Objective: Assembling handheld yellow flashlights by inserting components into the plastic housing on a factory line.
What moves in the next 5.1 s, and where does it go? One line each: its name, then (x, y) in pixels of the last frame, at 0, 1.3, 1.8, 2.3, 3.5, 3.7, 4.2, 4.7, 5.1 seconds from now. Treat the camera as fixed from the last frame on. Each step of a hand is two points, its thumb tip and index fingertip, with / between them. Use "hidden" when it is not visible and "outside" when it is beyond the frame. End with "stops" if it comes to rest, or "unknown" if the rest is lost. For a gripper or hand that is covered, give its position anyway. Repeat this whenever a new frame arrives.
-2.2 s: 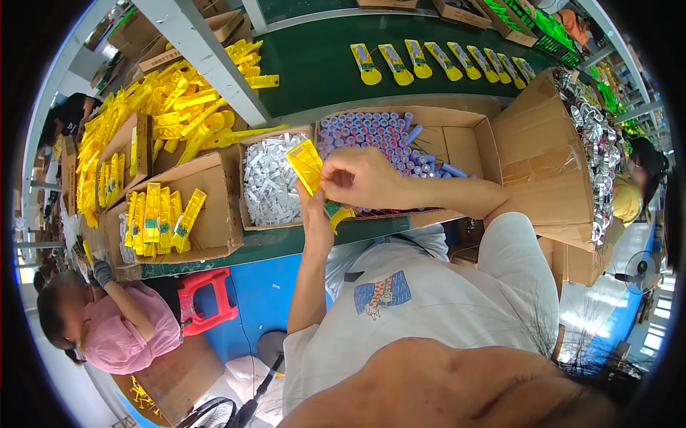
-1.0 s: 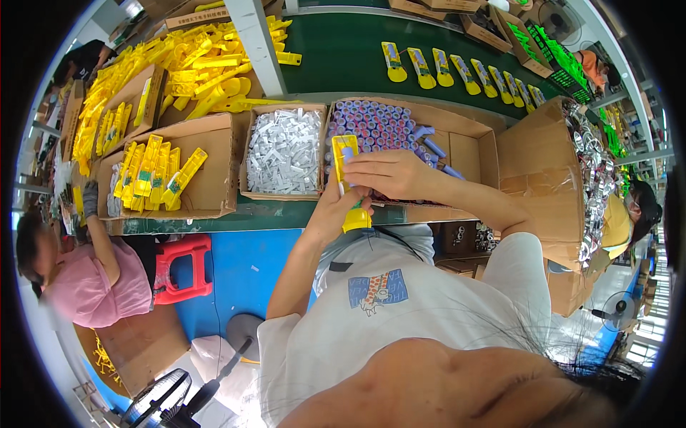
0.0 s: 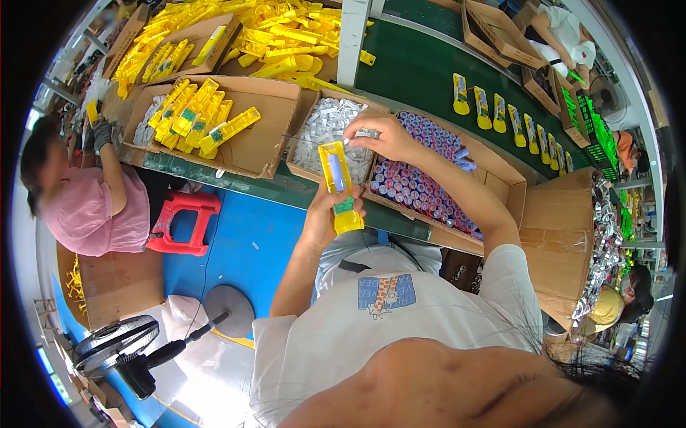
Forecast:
yellow flashlight housing: (340, 186) (457, 91) stops
yellow flashlight housing: (229, 129) (228, 121) (341, 164) (365, 172) (388, 174) (387, 179) (391, 180) (397, 195) (407, 189)
purple cylindrical battery: (337, 172) (457, 85) stops
purple cylindrical battery: hidden hidden hidden hidden hidden hidden hidden (453, 170) (417, 186)
left hand: (345, 192)/(344, 171) (220, 132)/(221, 116) (344, 167)/(336, 142) (365, 179)/(360, 149) (387, 196)/(381, 166) (383, 188)/(382, 161) (391, 193)/(398, 171) (400, 207)/(409, 185) (413, 204)/(414, 177)
right hand: (352, 145)/(350, 137) (443, 62)/(443, 58) (365, 164)/(358, 162) (375, 194)/(378, 188) (394, 190)/(392, 184) (396, 193)/(404, 192) (466, 175)/(465, 164) (466, 177)/(473, 176) (435, 186)/(433, 186)

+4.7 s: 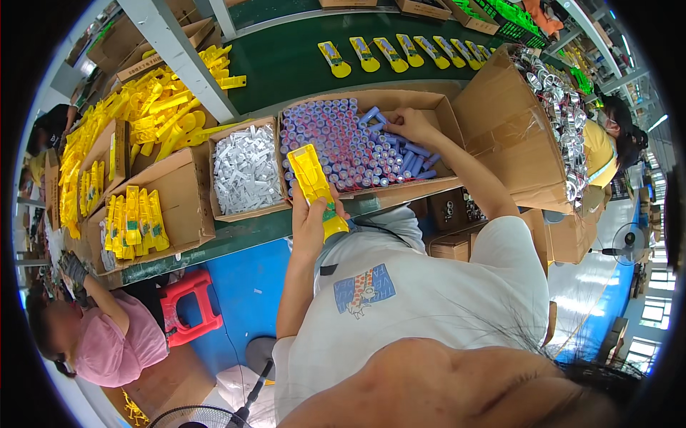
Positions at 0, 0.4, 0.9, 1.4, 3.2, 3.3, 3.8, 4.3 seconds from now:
yellow flashlight housing: (316, 189) (326, 177) (301, 184) (268, 207) (323, 55) stops
yellow flashlight housing: hidden hidden hidden hidden (138, 223) (135, 229) (228, 188) (276, 175)
purple cylindrical battery: (378, 126) (341, 165) (312, 179) (275, 206) (324, 48) stops
left hand: (323, 199)/(320, 175) (334, 189)/(321, 165) (310, 197)/(294, 175) (283, 217)/(258, 195) (167, 226)/(149, 222) (171, 237)/(149, 232) (254, 188)/(236, 173) (278, 187)/(274, 169)
right hand: (386, 127)/(393, 122) (340, 162)/(342, 161) (302, 185)/(312, 183) (272, 203)/(247, 186) (320, 38)/(318, 37) (278, 61)/(273, 57) (281, 198)/(261, 198) (282, 173)/(288, 160)

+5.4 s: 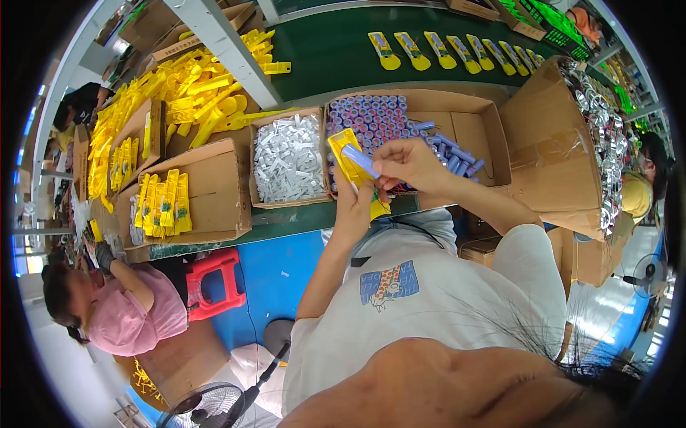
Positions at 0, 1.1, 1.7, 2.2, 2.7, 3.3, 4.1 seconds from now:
yellow flashlight housing: (384, 50) (384, 50) (384, 50) (384, 50) (384, 50) (384, 50) (408, 50)
yellow flashlight housing: (357, 171) (277, 210) (301, 183) (313, 172) (314, 172) (324, 170) (375, 37)
purple cylindrical battery: (361, 162) (273, 200) (298, 172) (308, 161) (314, 165) (320, 161) (375, 30)
small white plastic clip: hidden hidden (276, 147) (296, 127) (295, 134) hidden hidden
bunch of yellow housings: (161, 203) (161, 203) (161, 203) (161, 203) (161, 203) (161, 203) (211, 204)
left hand: (367, 182)/(356, 160) (273, 207)/(274, 199) (298, 176)/(298, 172) (311, 165)/(311, 152) (321, 168)/(316, 160) (331, 166)/(323, 152) (186, 196)/(173, 199)
right hand: (378, 160)/(374, 160) (281, 162)/(281, 156) (278, 147)/(294, 137) (297, 125)/(317, 127) (302, 133)/(323, 129) (305, 123)/(301, 119) (395, 43)/(388, 36)

